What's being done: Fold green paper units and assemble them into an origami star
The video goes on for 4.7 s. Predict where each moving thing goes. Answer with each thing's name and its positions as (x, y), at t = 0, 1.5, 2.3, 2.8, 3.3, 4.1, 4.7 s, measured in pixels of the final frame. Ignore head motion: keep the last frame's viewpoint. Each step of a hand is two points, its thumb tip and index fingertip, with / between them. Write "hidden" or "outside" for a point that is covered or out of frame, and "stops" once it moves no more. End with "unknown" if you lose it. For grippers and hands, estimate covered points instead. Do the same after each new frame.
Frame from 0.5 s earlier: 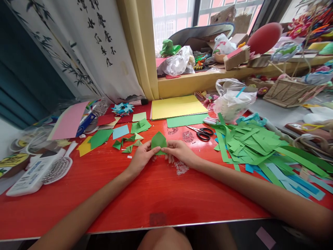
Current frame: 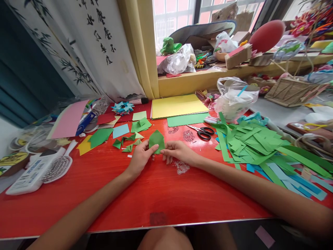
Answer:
green folded paper unit: (157, 142) (164, 149) (165, 148) (162, 152) stops
right hand: (160, 152)/(164, 155) (167, 141)/(162, 139) (167, 141)/(163, 138) (164, 144)/(162, 146) stops

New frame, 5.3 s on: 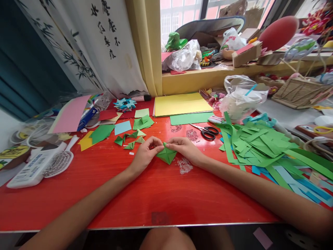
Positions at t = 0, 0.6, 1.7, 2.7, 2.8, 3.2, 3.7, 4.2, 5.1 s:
green folded paper unit: (166, 153) (167, 153) (167, 155) (165, 145) (165, 144) (167, 145) (168, 142) (163, 154) (164, 148)
right hand: (167, 145)/(166, 149) (167, 145)/(167, 148) (167, 147)/(166, 149) (168, 143)/(165, 142) (168, 143)/(165, 141) (171, 143)/(167, 142) (170, 139)/(166, 131) (166, 151)/(160, 135) (167, 146)/(169, 151)

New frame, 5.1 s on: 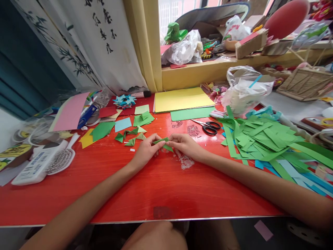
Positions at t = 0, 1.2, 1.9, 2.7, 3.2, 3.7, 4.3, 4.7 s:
left hand: (164, 142)/(161, 144) (166, 143)/(163, 152) (160, 139)/(164, 141) (160, 140)/(161, 138) (161, 140)/(161, 138) (162, 141)/(162, 139) stops
right hand: (167, 142)/(170, 147) (165, 151)/(171, 154) (169, 136)/(173, 145) (169, 138)/(170, 136) (169, 139)/(170, 135) (170, 139)/(170, 137) (169, 140)/(164, 137) (168, 142)/(165, 142)

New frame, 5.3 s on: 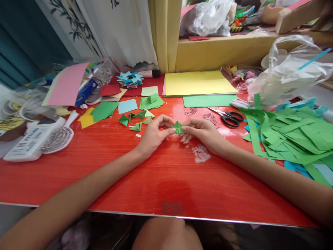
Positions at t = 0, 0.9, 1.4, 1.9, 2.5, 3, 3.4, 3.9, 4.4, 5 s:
left hand: (176, 129)/(174, 125) (178, 128)/(176, 130) (180, 131)/(183, 123) (182, 137)/(191, 123) (178, 127)/(176, 131) (179, 127)/(173, 135) (176, 127)/(176, 134) (183, 140)/(182, 128) (177, 136)/(178, 139) (176, 127)/(181, 126)
right hand: (183, 128)/(183, 131) (180, 132)/(179, 136) (181, 133)/(181, 138) (185, 127)/(187, 138) (179, 134)/(177, 138) (180, 133)/(183, 142) (184, 126)/(185, 135) (185, 136)/(183, 140) (179, 144)/(180, 149) (181, 130)/(179, 133)

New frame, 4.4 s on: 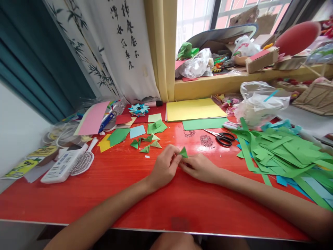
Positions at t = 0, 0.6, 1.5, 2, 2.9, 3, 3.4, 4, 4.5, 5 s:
green folded paper unit: (183, 153) (178, 150) (199, 174) (177, 144) (181, 147) (180, 146) (180, 146) (181, 148) stops
pale green folded paper unit: (156, 144) (156, 144) (156, 143) (186, 140) (193, 146) (194, 146) (193, 147) stops
left hand: (180, 156)/(181, 159) (179, 149)/(182, 148) (195, 180)/(207, 179) (180, 147)/(179, 144) (182, 149)/(181, 148) (182, 149)/(181, 148) (182, 149)/(184, 148) (182, 151)/(185, 149) (182, 151)/(185, 149) (183, 153)/(186, 150)
right hand: (182, 163)/(184, 168) (183, 151)/(181, 153) (156, 144)/(155, 143) (187, 142)/(186, 140) (194, 149)/(188, 149) stops

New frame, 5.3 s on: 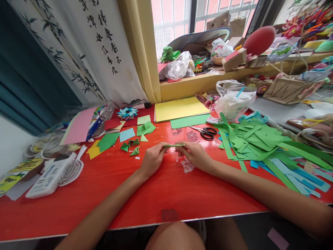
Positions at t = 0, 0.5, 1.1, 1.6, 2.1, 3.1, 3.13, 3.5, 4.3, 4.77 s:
green folded paper unit: (168, 147) (168, 147) (168, 147) (168, 146) (169, 147) (169, 150) stops
pale green folded paper unit: (178, 145) (177, 147) (178, 146) (178, 146) (178, 145) (176, 150) stops
left hand: (168, 148)/(171, 147) (168, 149)/(172, 148) (169, 149)/(173, 148) (170, 149)/(175, 148) (170, 149)/(175, 149) (169, 148)/(172, 145) (170, 148)/(173, 146) (172, 152)/(176, 150) (173, 151)/(175, 155) (176, 154)/(176, 158)
right hand: (178, 148)/(175, 149) (177, 149)/(175, 153) (178, 147)/(176, 152) (178, 148)/(173, 146) (179, 148)/(173, 147) (176, 145)/(180, 157) (176, 145)/(181, 157) (176, 146)/(183, 161) (176, 150)/(180, 161) (174, 151)/(177, 161)

